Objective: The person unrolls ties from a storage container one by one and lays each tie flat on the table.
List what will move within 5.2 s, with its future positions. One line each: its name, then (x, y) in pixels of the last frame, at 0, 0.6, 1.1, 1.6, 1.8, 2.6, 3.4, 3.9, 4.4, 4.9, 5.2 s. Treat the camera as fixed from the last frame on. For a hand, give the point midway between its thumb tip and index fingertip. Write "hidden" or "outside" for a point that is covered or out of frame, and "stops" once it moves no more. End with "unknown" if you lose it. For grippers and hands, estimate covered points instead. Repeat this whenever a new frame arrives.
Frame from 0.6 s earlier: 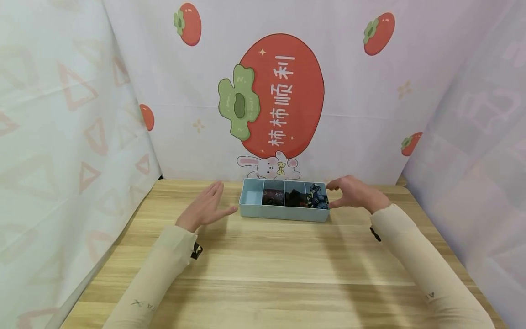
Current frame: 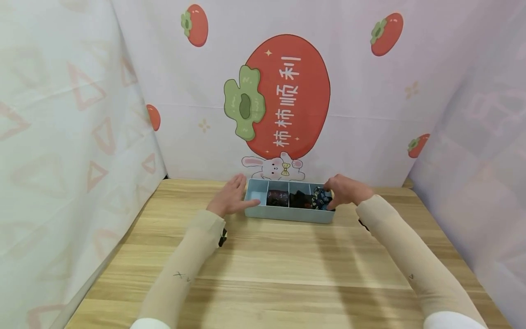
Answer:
navy tie with blue and yellow pattern: (323, 197) (321, 200) (320, 200) (319, 198) (319, 197) (320, 191) (328, 187) (328, 202) (320, 220) (311, 228) (312, 233)
right hand: (326, 202) (324, 205) (323, 205) (322, 202) (323, 202) (325, 196) (333, 189) (334, 205) (326, 225) (320, 232) (320, 234)

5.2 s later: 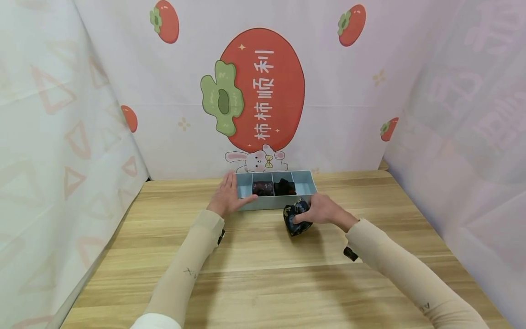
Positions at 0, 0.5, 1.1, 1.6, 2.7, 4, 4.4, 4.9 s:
navy tie with blue and yellow pattern: (296, 218) (297, 225) (294, 226) (286, 228) stops

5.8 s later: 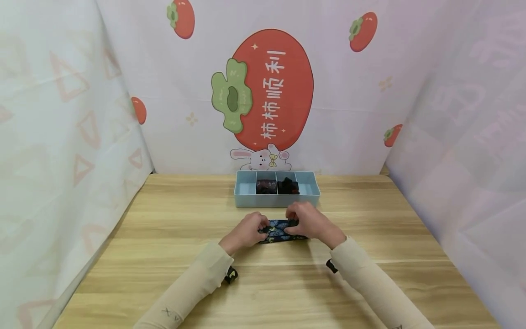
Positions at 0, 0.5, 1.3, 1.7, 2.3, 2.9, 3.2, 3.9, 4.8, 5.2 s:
navy tie with blue and yellow pattern: (280, 230) (283, 230) (292, 229) (296, 229) (297, 229) (290, 229) (284, 230) (276, 230) (284, 230) (288, 230)
left hand: (268, 233) (267, 232) (268, 233) (268, 233) (268, 234) (264, 233) (258, 234) (247, 234) stops
right hand: (287, 227) (295, 225) (316, 224) (323, 222) (329, 222) (314, 221) (304, 222) (299, 227) (322, 223) (334, 224)

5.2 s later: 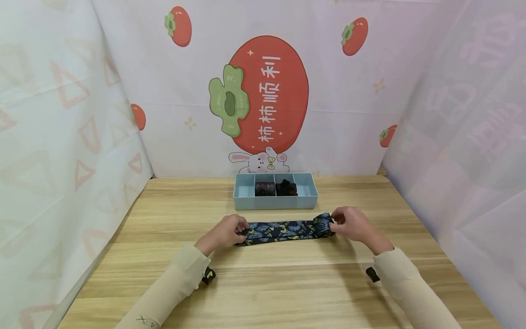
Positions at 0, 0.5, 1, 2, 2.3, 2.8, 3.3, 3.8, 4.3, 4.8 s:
left hand: (246, 235) (246, 235) (240, 237) (239, 237) (238, 236) (238, 236) (238, 237) (227, 237) stops
right hand: (331, 224) (324, 220) (313, 224) (328, 223) (334, 222) (346, 221) (333, 217) (323, 220) (331, 220) (341, 220)

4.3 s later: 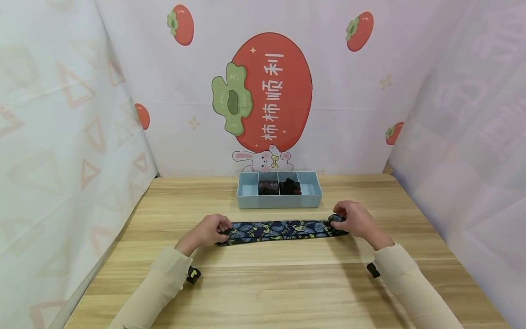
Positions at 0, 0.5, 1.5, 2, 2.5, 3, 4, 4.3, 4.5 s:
left hand: (228, 235) (229, 236) (228, 236) (223, 236) (223, 236) (222, 237) (221, 236) (217, 235) (214, 234)
right hand: (334, 220) (344, 220) (354, 217) (340, 220) (346, 220) (353, 219) (369, 216) (361, 214) (354, 215)

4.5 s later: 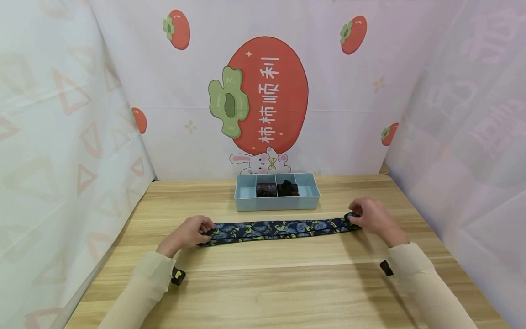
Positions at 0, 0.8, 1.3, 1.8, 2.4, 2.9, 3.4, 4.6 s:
left hand: (211, 237) (206, 236) (207, 236) (206, 236) (206, 236) (206, 236) (202, 235) (197, 234)
right hand: (351, 216) (345, 218) (352, 215) (361, 213) (369, 215) (362, 212) (354, 216) (367, 210)

